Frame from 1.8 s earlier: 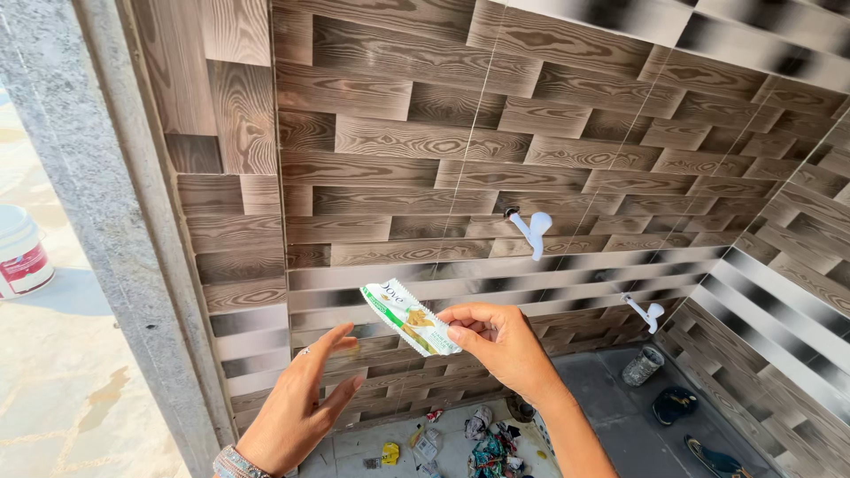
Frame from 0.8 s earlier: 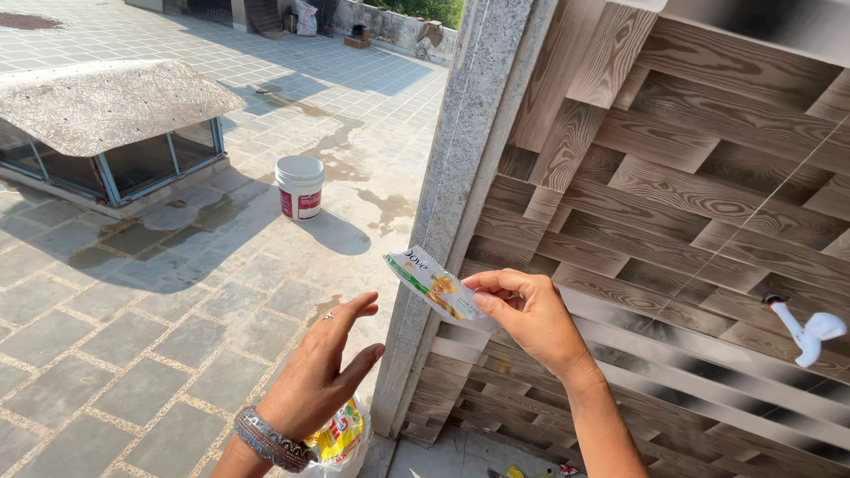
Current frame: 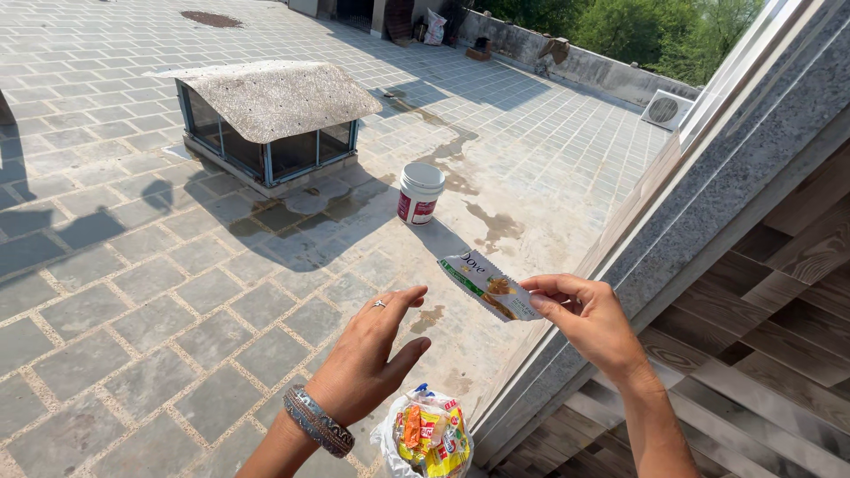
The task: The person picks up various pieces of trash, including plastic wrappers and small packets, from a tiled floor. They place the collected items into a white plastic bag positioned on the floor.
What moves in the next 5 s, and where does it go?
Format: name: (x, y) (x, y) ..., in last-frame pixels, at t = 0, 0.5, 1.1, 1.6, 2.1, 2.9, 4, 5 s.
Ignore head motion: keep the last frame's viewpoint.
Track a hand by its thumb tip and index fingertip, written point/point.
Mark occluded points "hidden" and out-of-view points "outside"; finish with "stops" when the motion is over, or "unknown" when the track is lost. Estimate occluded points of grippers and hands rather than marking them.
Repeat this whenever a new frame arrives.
white and green Dove packet: (489, 287) (470, 232) (447, 203) (436, 242) (441, 323) (438, 401) stops
left hand: (428, 345)/(424, 292) (394, 251)/(395, 210) (378, 200)/(390, 174) (388, 232)/(407, 213) (403, 309)/(425, 293) (409, 399)/(425, 384) (414, 426)/(429, 409) (419, 390)/(453, 379)
right hand: (532, 302)/(524, 285) (503, 241)/(495, 232) (465, 215)/(465, 210) (448, 261)/(453, 256) (446, 348)/(452, 341) (441, 422)/(444, 418) (444, 450)/(450, 446) (444, 388)/(453, 383)

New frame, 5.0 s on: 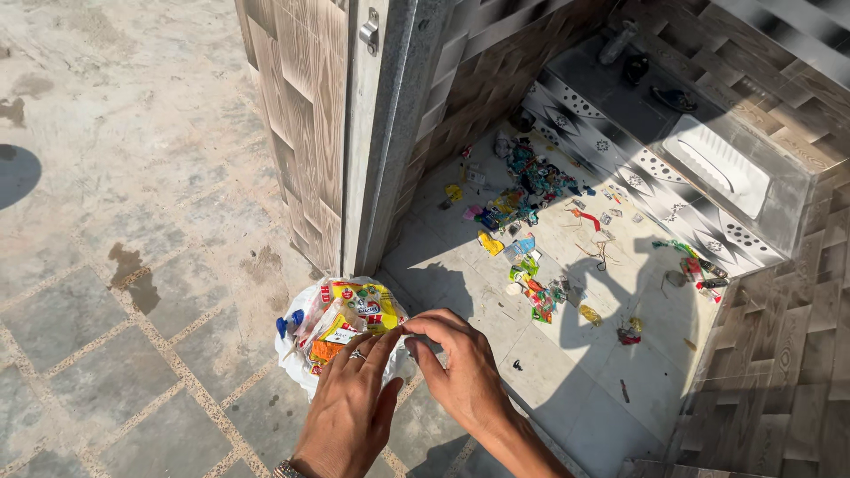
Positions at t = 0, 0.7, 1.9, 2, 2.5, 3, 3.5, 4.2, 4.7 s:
left hand: (395, 388)/(396, 319) (578, 419)/(646, 312) outside outside outside outside outside outside outside
right hand: (414, 343)/(410, 323) (672, 389)/(684, 329) outside outside outside outside outside outside outside

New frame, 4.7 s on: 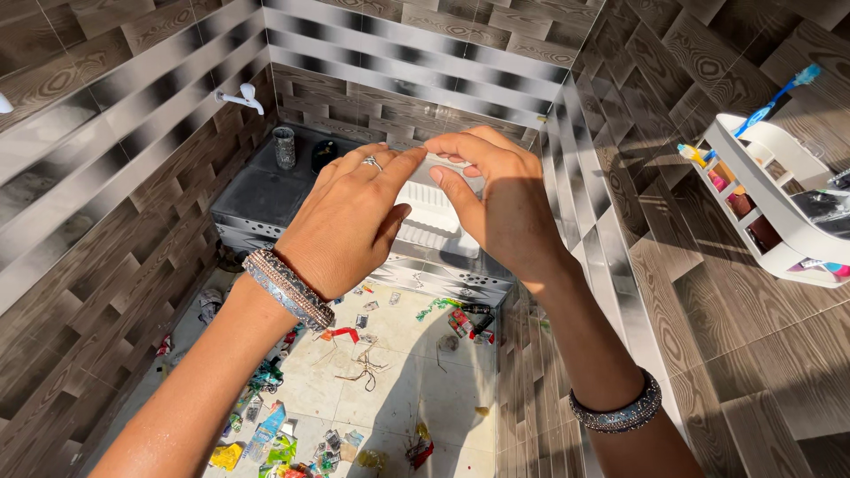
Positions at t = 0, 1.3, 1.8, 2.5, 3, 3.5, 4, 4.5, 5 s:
small silver foil sachet: hidden (331, 212) (331, 212) (331, 212) (360, 367) (354, 347) (333, 289) (301, 194) (240, 149)
left hand: (399, 211)/(418, 145) (334, 193)/(340, 171) (351, 290)/(353, 275) (346, 368)/(347, 357) (346, 371)/(346, 360) (342, 361)/(339, 350) (325, 315)/(322, 299) (284, 237)/(277, 215) (234, 188)/(218, 154)
right hand: (434, 174)/(431, 147) (357, 178)/(357, 174) (364, 278)/(362, 275) (363, 367)/(368, 367) (363, 371)/(368, 370) (358, 347)/(361, 349) (339, 289)/(342, 286) (311, 193)/(314, 191) (254, 144)/(263, 143)

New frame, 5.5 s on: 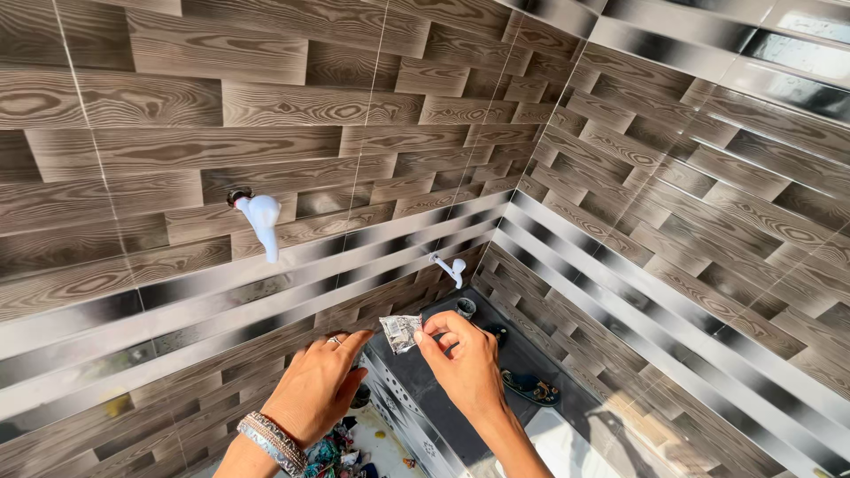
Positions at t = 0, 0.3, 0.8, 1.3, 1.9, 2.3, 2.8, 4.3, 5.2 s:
small silver foil sachet: (401, 332) (377, 321) (287, 372) outside hidden hidden hidden hidden hidden
left hand: (362, 375)/(370, 330) (330, 371)/(334, 320) (228, 466)/(213, 402) outside unknown
right hand: (420, 337)/(427, 337) (396, 323)/(400, 318) (311, 367)/(316, 356) outside unknown

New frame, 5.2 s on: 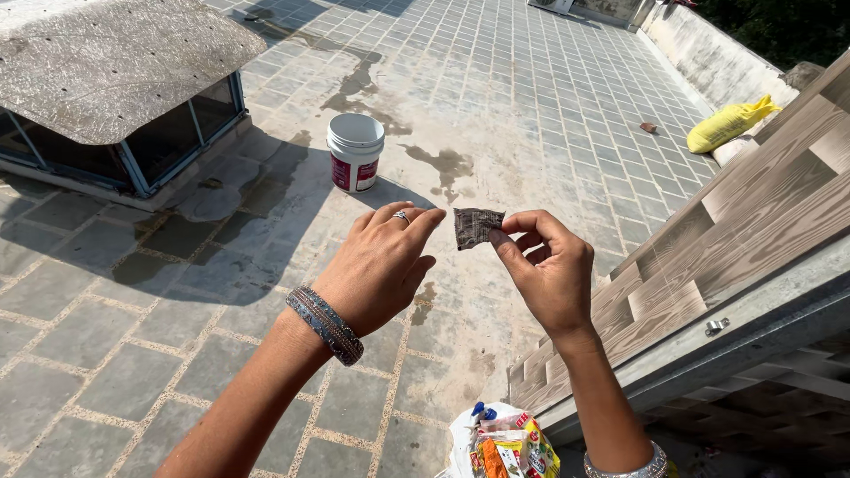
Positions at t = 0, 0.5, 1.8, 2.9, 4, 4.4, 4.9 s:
small silver foil sachet: (477, 227) (517, 248) (603, 456) (527, 470) (572, 434) hidden hidden
left hand: (428, 263)/(436, 212) (464, 263)/(490, 225) (546, 425)/(571, 413) (501, 461)/(522, 455) (553, 467)/(577, 458) (593, 464)/(629, 457) (750, 342)/(793, 334)
right hand: (496, 237)/(502, 227) (526, 258)/(534, 255) (607, 474)/outside outside outside/(582, 474) outside (780, 426)/(789, 426)

